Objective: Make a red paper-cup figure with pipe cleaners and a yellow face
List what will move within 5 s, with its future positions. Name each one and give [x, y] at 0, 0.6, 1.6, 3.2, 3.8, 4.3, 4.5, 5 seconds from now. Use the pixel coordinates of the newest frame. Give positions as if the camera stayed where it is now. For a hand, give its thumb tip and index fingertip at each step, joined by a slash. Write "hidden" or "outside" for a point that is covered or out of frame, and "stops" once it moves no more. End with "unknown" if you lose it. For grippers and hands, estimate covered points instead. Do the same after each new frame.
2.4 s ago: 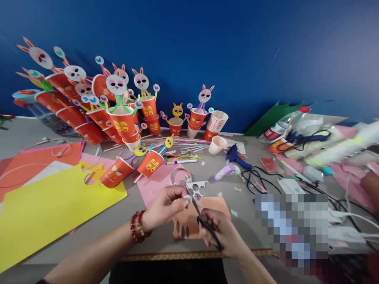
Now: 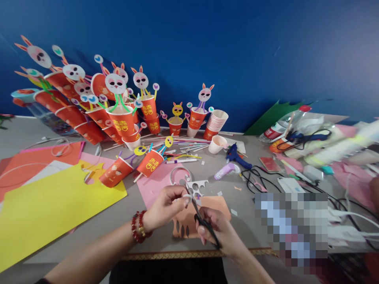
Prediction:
black-handled scissors: [200, 216] [200, 216] [203, 214] [226, 213] [234, 216] [237, 217] [237, 219] [234, 210]
white paper scrap with round holes: [197, 189] [197, 187] [197, 187] [197, 189] [200, 188] [202, 165] [208, 164] [202, 166]
left hand: [193, 197]/[181, 207] [192, 196]/[182, 206] [192, 199]/[181, 207] [188, 183]/[184, 191] [192, 195]/[192, 202] [210, 189]/[210, 195] [211, 174]/[209, 183] [167, 204]/[170, 205]
right hand: [195, 229]/[201, 226] [196, 228]/[203, 227] [195, 226]/[212, 222] [216, 211]/[216, 211] [224, 208]/[226, 205] [227, 210]/[228, 205] [228, 211]/[228, 206] [228, 210]/[234, 217]

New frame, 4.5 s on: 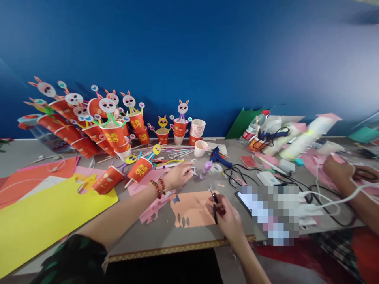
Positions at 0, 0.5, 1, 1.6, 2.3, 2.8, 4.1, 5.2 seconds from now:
black-handled scissors: [214, 206] [210, 199] [204, 202] stops
small round paper cutout: hidden hidden hidden hidden [148, 186] [147, 185] [150, 187] [154, 192]
left hand: [192, 171]/[191, 179] [154, 200]/[157, 203] [155, 205]/[153, 212] [150, 188]/[146, 196] [150, 184]/[150, 193] [148, 184]/[148, 192] [151, 186]/[151, 195] [157, 195]/[157, 198]
right hand: [210, 203]/[211, 200] [208, 201]/[216, 208] [209, 210]/[212, 207] [172, 190]/[169, 192] [188, 177]/[184, 167] [149, 221]/[150, 219] [160, 208]/[154, 199] [158, 192]/[161, 197]

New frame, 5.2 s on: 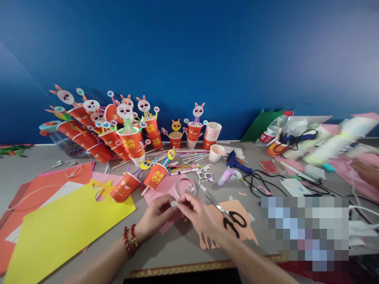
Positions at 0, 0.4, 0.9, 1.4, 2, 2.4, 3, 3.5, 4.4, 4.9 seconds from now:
small round paper cutout: [174, 204] [177, 202] [183, 195] [180, 195] [181, 196] [183, 198] hidden hidden [176, 211] [176, 211]
small round paper cutout: [177, 205] [179, 208] [187, 198] [184, 198] [185, 199] [186, 202] [185, 210] stops
left hand: [178, 206]/[177, 210] [180, 204]/[175, 212] [187, 196]/[183, 201] [184, 196]/[183, 200] [185, 195]/[183, 200] [188, 199]/[185, 202] [181, 211]/[182, 214] [174, 209]/[173, 210] [184, 196]/[189, 195] [186, 192]/[186, 191]
right hand: [178, 203]/[182, 209] [181, 204]/[186, 209] [188, 195]/[190, 201] [187, 197]/[189, 201] [189, 198]/[189, 202] [191, 202]/[192, 204] [193, 210]/[189, 215] [191, 210]/[188, 214] [196, 196]/[190, 197] [196, 189]/[193, 187]

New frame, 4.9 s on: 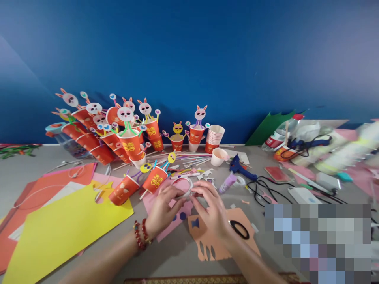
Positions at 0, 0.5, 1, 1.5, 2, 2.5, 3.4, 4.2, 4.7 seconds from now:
thin roll of tape: [182, 187] [182, 189] [182, 189] [181, 190] [183, 197] [180, 189] stops
left hand: [185, 198]/[185, 198] [186, 199]/[186, 201] [184, 199]/[186, 200] [182, 199]/[183, 203] [183, 199]/[182, 207] [180, 195]/[185, 192] [177, 196]/[183, 197] [177, 196]/[184, 197] [176, 218]/[183, 219]
right hand: [195, 196]/[192, 194] [194, 196]/[194, 195] [192, 200]/[191, 196] [191, 201]/[189, 204] [191, 204]/[187, 206] [190, 206]/[190, 209] [189, 213]/[185, 218] [185, 216]/[182, 217] [186, 216]/[180, 206]

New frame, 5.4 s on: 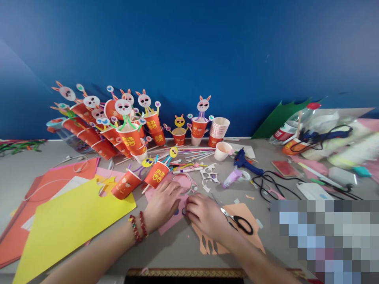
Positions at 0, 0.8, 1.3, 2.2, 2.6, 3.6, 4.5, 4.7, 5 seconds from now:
thin roll of tape: [182, 183] [182, 186] [182, 186] [185, 194] [182, 182] stops
small round paper cutout: [184, 211] [184, 211] [184, 211] [184, 211] [184, 211] [174, 212] stops
left hand: [177, 199]/[185, 195] [184, 196]/[186, 196] [184, 197]/[187, 197] [185, 197]/[184, 201] [182, 193]/[187, 189] [167, 223]/[173, 218] stops
right hand: [187, 211]/[186, 216] [193, 196]/[192, 198] [194, 197]/[193, 198] [192, 200]/[190, 202] [191, 197]/[190, 201] [174, 208]/[176, 212] [175, 207]/[175, 212] [177, 207]/[174, 212] [178, 206]/[175, 210]

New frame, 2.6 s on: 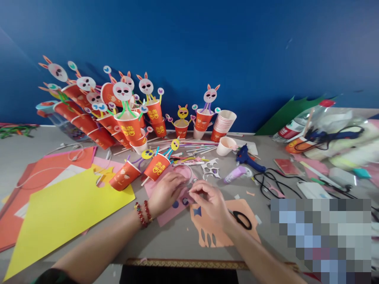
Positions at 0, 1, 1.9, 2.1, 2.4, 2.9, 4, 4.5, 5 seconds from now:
small round paper cutout: [185, 201] [175, 205] stops
left hand: [183, 186]/[188, 183] [167, 215]/[173, 211] [168, 215]/[176, 210] [169, 215]/[176, 209] [167, 214]/[175, 210] [168, 215]/[174, 211] [170, 214]/[175, 210] [170, 214]/[176, 209] [170, 212]/[174, 206]
right hand: [193, 192]/[192, 195] [175, 201]/[176, 205] [176, 200]/[175, 205] [177, 200]/[174, 205] [179, 200]/[176, 204] [179, 202]/[174, 205] [182, 206]/[173, 203] stops

